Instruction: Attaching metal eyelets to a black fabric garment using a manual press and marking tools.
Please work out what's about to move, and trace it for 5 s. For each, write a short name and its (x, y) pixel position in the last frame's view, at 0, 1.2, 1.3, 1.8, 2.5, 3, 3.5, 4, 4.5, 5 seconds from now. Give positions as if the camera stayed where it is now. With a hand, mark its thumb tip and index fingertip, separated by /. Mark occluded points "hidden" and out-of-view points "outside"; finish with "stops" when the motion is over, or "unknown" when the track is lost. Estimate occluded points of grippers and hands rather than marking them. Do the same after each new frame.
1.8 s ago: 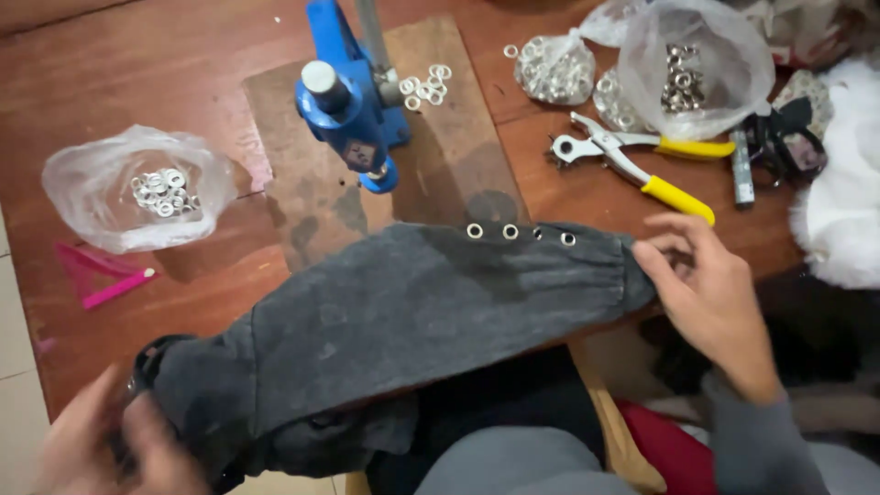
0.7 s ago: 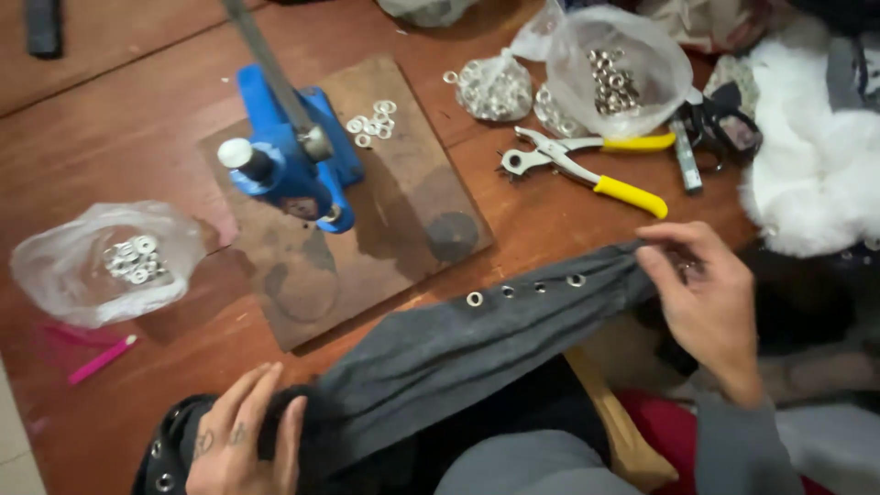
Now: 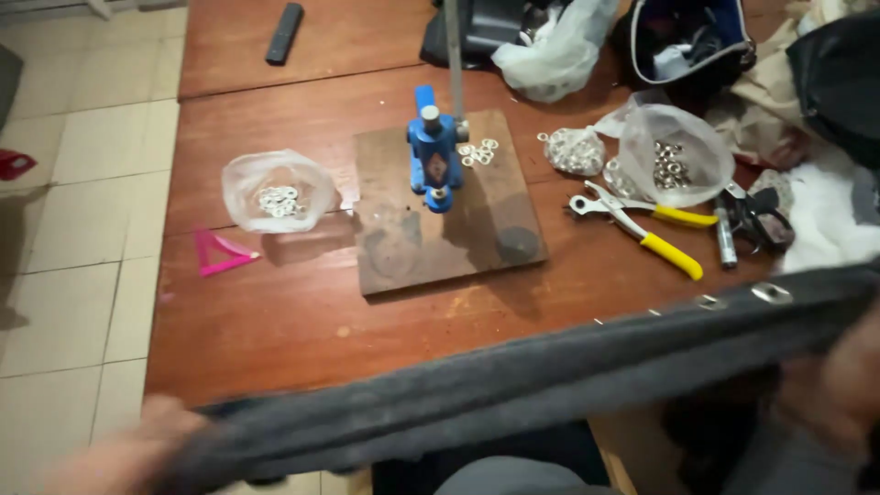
dark gray garment with metal eyelets: (481, 392) (331, 116) (353, 152) (350, 189) (353, 182) (377, 153) (387, 183) (387, 203) (386, 195) (390, 201)
right hand: (828, 257)/(840, 247) (465, 339)/(472, 316) (463, 356)/(472, 335) (468, 416)/(447, 401) (431, 236)/(427, 224) (426, 234)/(428, 231) (447, 275)/(447, 238) (476, 274)/(482, 261) (446, 204)/(455, 201) (445, 190)/(455, 183)

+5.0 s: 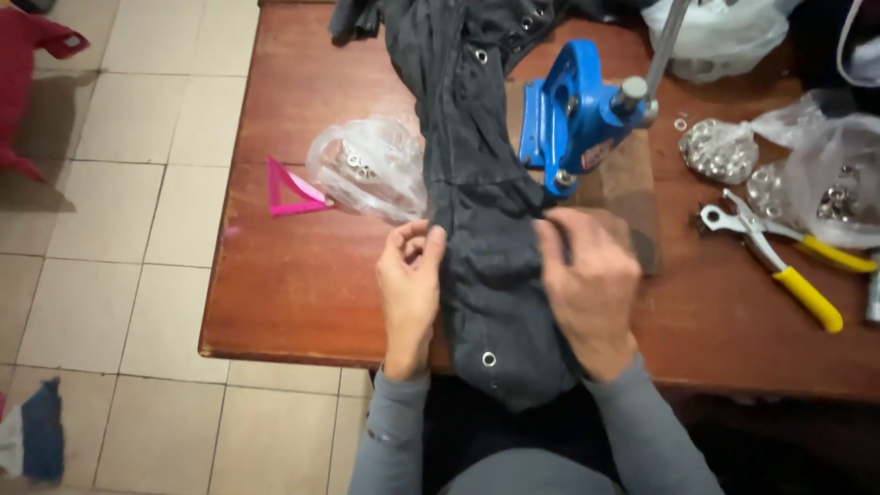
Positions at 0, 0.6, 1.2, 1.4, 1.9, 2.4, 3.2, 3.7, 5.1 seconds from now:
dark gray garment with metal eyelets: (484, 206) (483, 206) (477, 218) (477, 219) (484, 213) (483, 218) (506, 144) (516, 165) (513, 173)
blue eyelet press on wooden base: (575, 124) (575, 124) (575, 124) (575, 124) (575, 124) (568, 122) (582, 30) (601, 42) (601, 42)
left hand: (441, 231)/(428, 227) (443, 234)/(441, 235) (440, 253)/(404, 232) (454, 265)/(421, 248) (444, 237)/(421, 235) (458, 273)/(432, 245) (476, 156)/(455, 115) (481, 242)/(474, 229) (475, 266)/(448, 250)
right hand: (557, 209)/(571, 203) (550, 220)/(552, 216) (565, 236)/(582, 226) (551, 271)/(570, 263) (584, 233)/(600, 237) (577, 274)/(584, 237) (585, 149)/(589, 110) (547, 248)/(563, 249) (579, 254)/(597, 247)

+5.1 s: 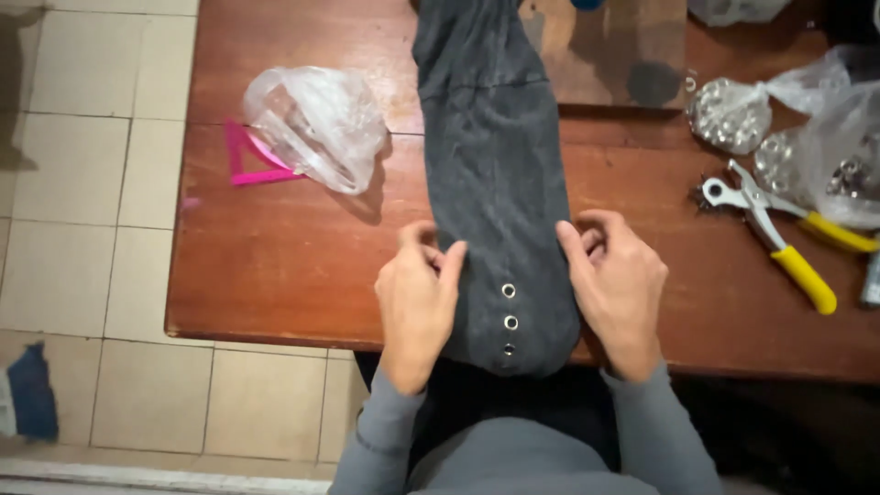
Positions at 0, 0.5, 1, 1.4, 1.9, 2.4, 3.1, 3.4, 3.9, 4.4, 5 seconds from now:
dark gray garment with metal eyelets: (491, 144) (495, 146) (496, 145) (492, 148) (488, 152) (486, 146) (488, 146) (472, 156) (480, 152) (473, 151) (469, 154)
left hand: (450, 250)/(421, 232) (468, 234)/(441, 225) (467, 245)/(430, 232) (458, 245)/(436, 233) (439, 259)/(412, 246) (495, 278)/(493, 225) (487, 316)/(462, 239) (446, 228)/(432, 186) (415, 150)/(404, 156) (399, 162)/(384, 158) (492, 273)/(472, 213)
right hand: (564, 234)/(584, 226) (555, 221)/(581, 200) (570, 232)/(595, 213) (569, 233)/(604, 209) (559, 241)/(596, 224) (511, 281)/(511, 226) (513, 318)/(526, 233) (562, 198)/(558, 171) (552, 133)/(566, 129) (544, 144)/(574, 127) (516, 272)/(525, 195)

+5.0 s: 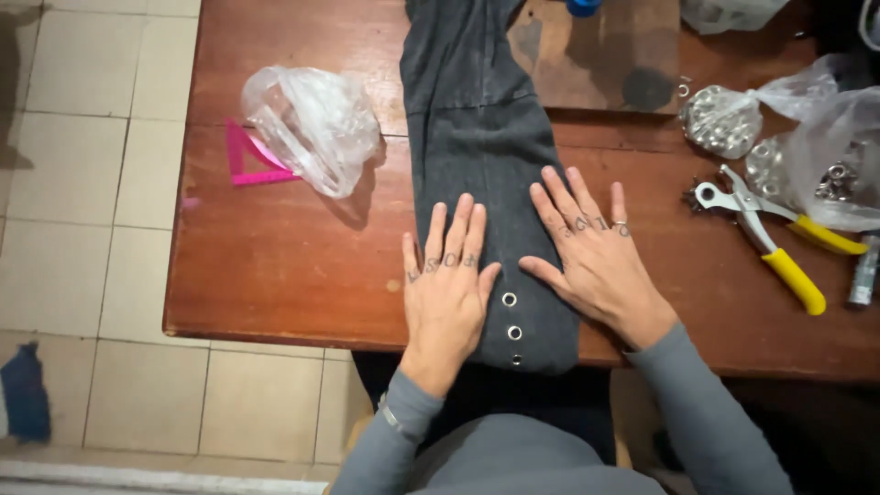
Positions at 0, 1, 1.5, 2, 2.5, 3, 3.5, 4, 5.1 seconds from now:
dark gray garment with metal eyelets: (481, 151) (495, 172) stops
pink triangle ruler: (253, 161) (312, 291) (329, 339) (477, 283) (470, 292) (470, 292) (466, 288) (480, 287) (495, 281)
gray and black marker: (865, 272) (865, 272) (871, 282) (772, 336) (611, 422) (601, 350) (593, 295) stops
black marker cap: hidden hidden hidden hidden (533, 415) (376, 249) (372, 242) stops
left hand: (500, 270)/(482, 210) (324, 303)/(297, 246) (303, 322)/(308, 322) (486, 323)/(485, 282) (547, 438)/(522, 398) (385, 263)/(379, 225) (430, 294)/(431, 269) (488, 320)/(482, 267) (487, 315)/(496, 290)
right hand: (523, 269)/(535, 193) (847, 335)/(874, 323) (840, 299)/(870, 301) (843, 385)/(842, 377) (631, 423)/(628, 400) (797, 365)/(761, 341) (561, 312)/(586, 291) (543, 330)/(567, 290) (545, 326)/(565, 289)

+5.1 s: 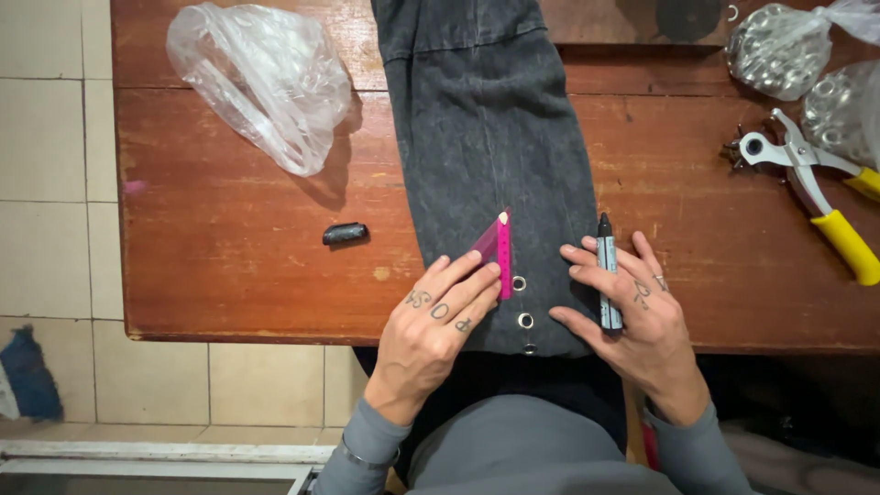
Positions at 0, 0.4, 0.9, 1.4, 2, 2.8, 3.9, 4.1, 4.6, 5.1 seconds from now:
gray and black marker: (608, 275) (609, 274) (610, 276) (612, 273) (565, 170) outside (586, 232) (589, 230) (586, 251) (581, 252)
right hand: (554, 312)/(577, 272) (553, 312)/(576, 273) (555, 315)/(575, 273) (560, 313)/(580, 272) (541, 222)/(537, 169) (516, 58)/(516, 32) (553, 298)/(559, 231) (552, 297)/(560, 228) (552, 299)/(555, 251) (552, 296)/(553, 247)

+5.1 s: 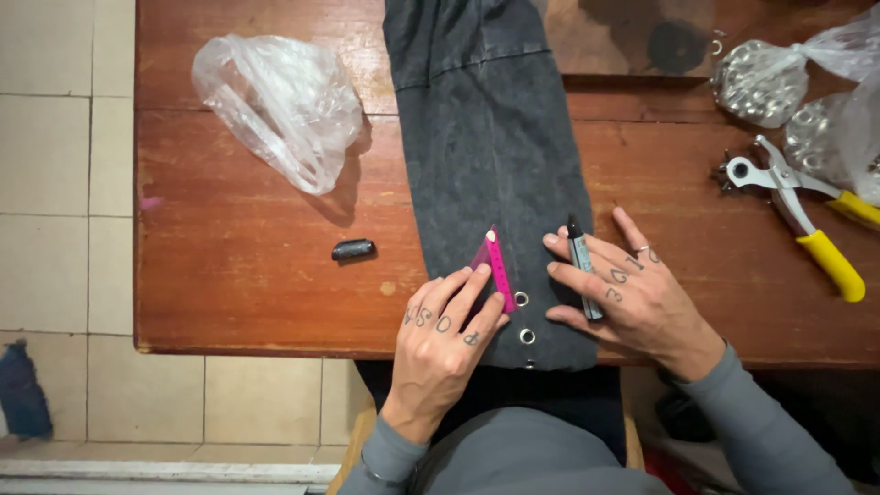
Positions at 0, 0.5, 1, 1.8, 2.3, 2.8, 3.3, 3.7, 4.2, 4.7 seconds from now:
gray and black marker: (582, 268) (594, 262) (597, 259) (596, 262) (597, 262) (596, 261) (629, 266) (593, 240) (585, 243) (586, 249)
left hand: (502, 317)/(500, 291) (492, 318)/(495, 294) (496, 318)/(498, 291) (503, 316)/(493, 272) (499, 316)/(487, 270) (500, 316)/(488, 271) (500, 314)/(488, 271) (503, 314)/(490, 270) (499, 309)/(486, 265) (497, 310)/(482, 264)
right hand: (553, 310)/(555, 263) (558, 313)/(567, 261) (556, 313)/(568, 259) (557, 315)/(568, 261) (560, 313)/(569, 261) (560, 313)/(567, 262) (570, 309)/(575, 267) (577, 232)/(569, 226) (571, 236)/(569, 232) (573, 240)/(571, 240)

